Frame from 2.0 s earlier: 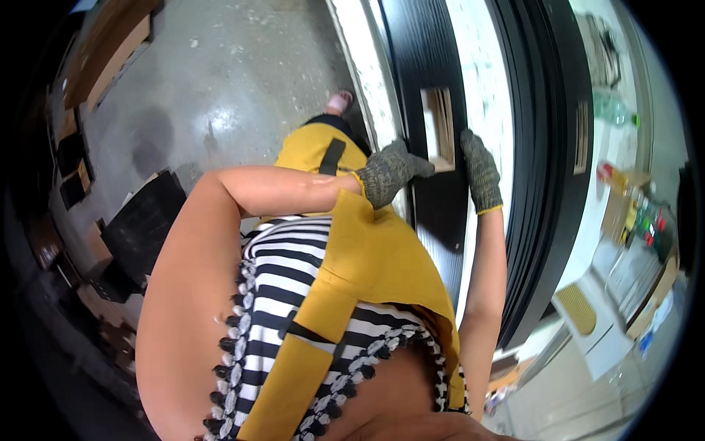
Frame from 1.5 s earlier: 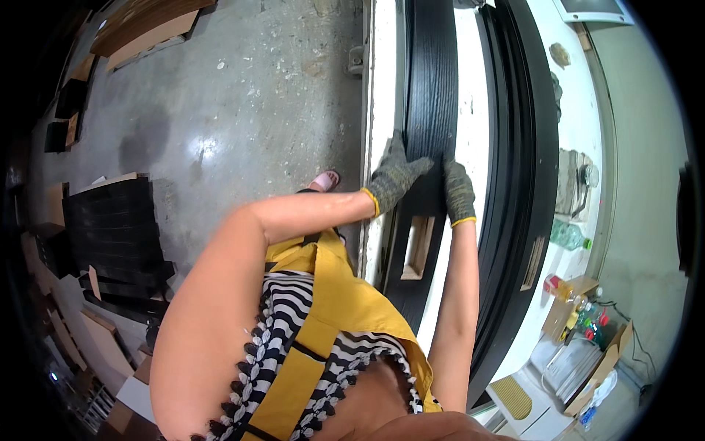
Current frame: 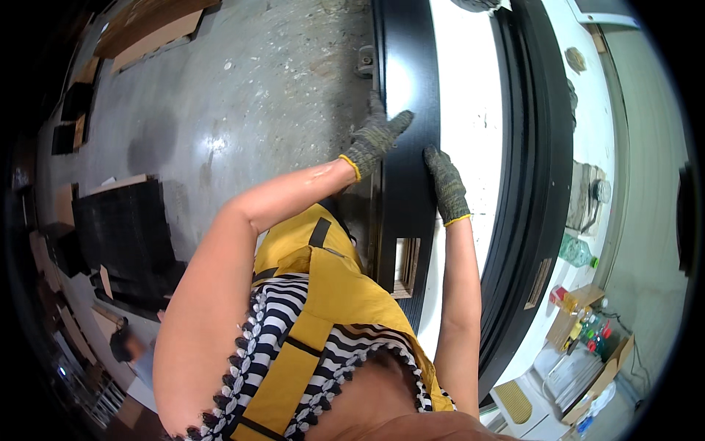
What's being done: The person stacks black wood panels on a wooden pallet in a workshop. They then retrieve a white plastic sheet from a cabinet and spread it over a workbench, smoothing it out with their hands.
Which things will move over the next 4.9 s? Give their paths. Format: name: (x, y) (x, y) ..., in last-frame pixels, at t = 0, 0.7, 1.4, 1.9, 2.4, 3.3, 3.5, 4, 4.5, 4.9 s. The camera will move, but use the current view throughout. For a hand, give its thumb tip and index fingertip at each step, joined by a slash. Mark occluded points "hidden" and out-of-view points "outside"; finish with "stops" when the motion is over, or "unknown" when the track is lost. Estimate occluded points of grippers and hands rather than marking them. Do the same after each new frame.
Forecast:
stack of long black wood panels with slot: (408, 237) (408, 260) (392, 254) (379, 228) (382, 213) (239, 121) (206, 107) (159, 82) (117, 82) (90, 91)
left hand: (412, 116)/(374, 95) (402, 144)/(389, 130) (386, 173)/(382, 153) (368, 176)/(378, 165) (373, 171)/(385, 162) (222, 123)/(233, 115) (189, 108)/(200, 103) (130, 85)/(138, 82) (101, 95)/(106, 97) (78, 106)/(83, 107)
right hand: (429, 150)/(430, 146) (435, 186)/(430, 170) (406, 198)/(415, 191) (390, 217)/(410, 191) (384, 264)/(406, 230) (236, 152)/(248, 129) (206, 131)/(217, 114) (183, 76)/(192, 71) (124, 70)/(130, 66) (94, 77)/(101, 73)

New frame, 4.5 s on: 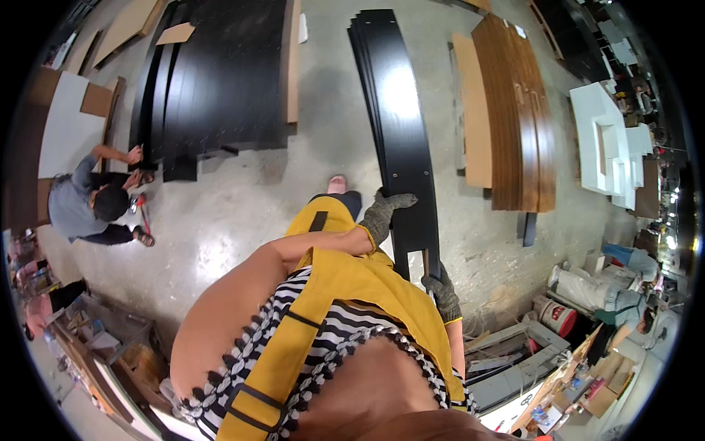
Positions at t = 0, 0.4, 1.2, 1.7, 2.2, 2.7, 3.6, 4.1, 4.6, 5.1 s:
stack of long black wood panels with slot: (415, 243) (435, 129) outside outside outside outside outside outside outside outside
left hand: (410, 197)/(405, 188) (420, 88)/(414, 88) outside outside outside outside outside outside outside outside
right hand: (421, 279)/(429, 257) (455, 160)/(456, 149) outside outside outside outside outside outside outside outside

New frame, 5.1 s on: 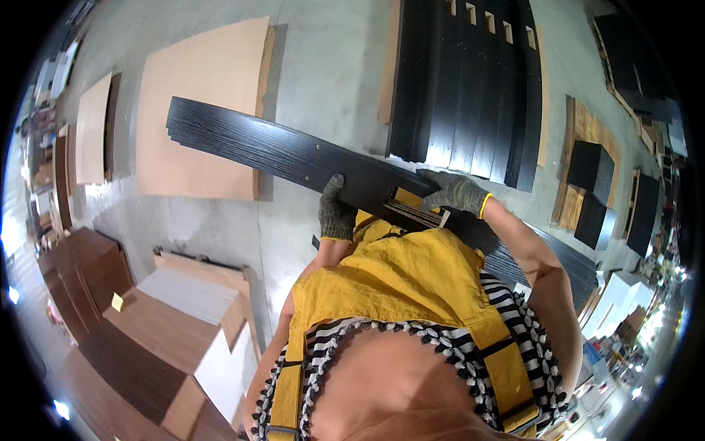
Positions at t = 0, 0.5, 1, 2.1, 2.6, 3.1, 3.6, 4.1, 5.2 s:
stack of long black wood panels with slot: (405, 203) (387, 124) (391, 55) (393, 10) (446, 9) (477, 19) (489, 34) (491, 25) (491, 37)
left hand: (338, 179)/(346, 167) (332, 78)/(340, 80) (355, 5)/(353, 11) outside outside outside (481, 4)/(486, 8) outside/(488, 3) outside/(492, 4)
right hand: (423, 208)/(423, 173) (401, 124)/(400, 112) (404, 57)/(405, 60) (408, 3)/(407, 12) (458, 6)/(459, 16) (480, 18)/(477, 28) (494, 38)/(496, 47) (498, 26)/(499, 38) (474, 125)/(474, 128)

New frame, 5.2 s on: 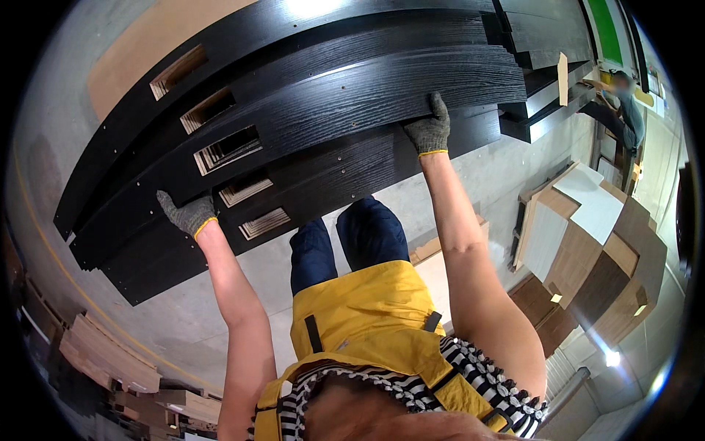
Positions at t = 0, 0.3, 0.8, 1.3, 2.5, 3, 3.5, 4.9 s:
stack of long black wood panels with slot: (253, 136) (250, 137) (247, 136) (235, 132) (230, 95) (227, 94) (250, 70) (234, 76)
left hand: (161, 190)/(168, 171) (162, 192)/(168, 175) (162, 191)/(168, 172) (154, 193)/(160, 175) (182, 164)/(154, 156) (172, 173)/(161, 163) (207, 122)/(206, 107) (114, 192)/(121, 207)
right hand: (436, 95)/(422, 83) (430, 93)/(422, 82) (437, 90)/(428, 80) (424, 76)/(415, 66) (429, 49)/(410, 55) (251, 26)/(236, 17) (203, 19)/(197, 19) (139, 77)/(145, 73)

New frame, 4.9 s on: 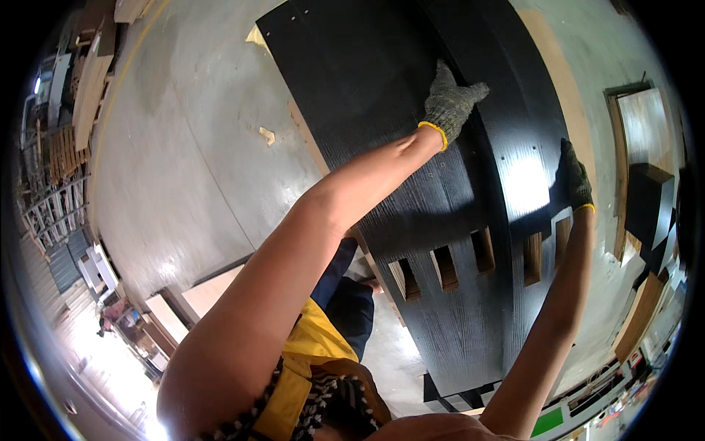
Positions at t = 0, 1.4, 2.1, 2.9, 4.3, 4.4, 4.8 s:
stack of long black wood panels with slot: (532, 251) (531, 262) (520, 272) (533, 277) stops
left hand: (489, 90)/(440, 61) (498, 222)/(552, 219) (492, 216)/(543, 239) (442, 219)/(491, 226) (477, 308)/(501, 291) (481, 284)/(490, 256) (470, 258)/(469, 221)
right hand: (567, 151)/(561, 142) (515, 324)/(547, 314) (502, 329)/(533, 321) (470, 324)/(500, 311) (475, 361)/(480, 360) (469, 367)/(476, 362) (475, 382)/(482, 382)

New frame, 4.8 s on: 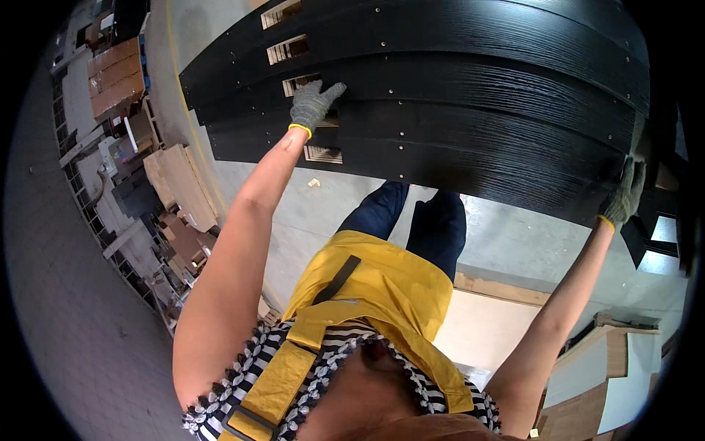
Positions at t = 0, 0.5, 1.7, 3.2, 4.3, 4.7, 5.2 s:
left hand: (342, 89)/(319, 82) (352, 81)/(319, 72) (297, 67)/(292, 53) (341, 45)/(339, 31) (325, 46)/(349, 38) (356, 45)/(354, 35) (366, 35)/(346, 43)
right hand: (627, 170)/(637, 158) (632, 141)/(630, 134) (660, 113)/(657, 103) (654, 105)/(656, 98) unknown

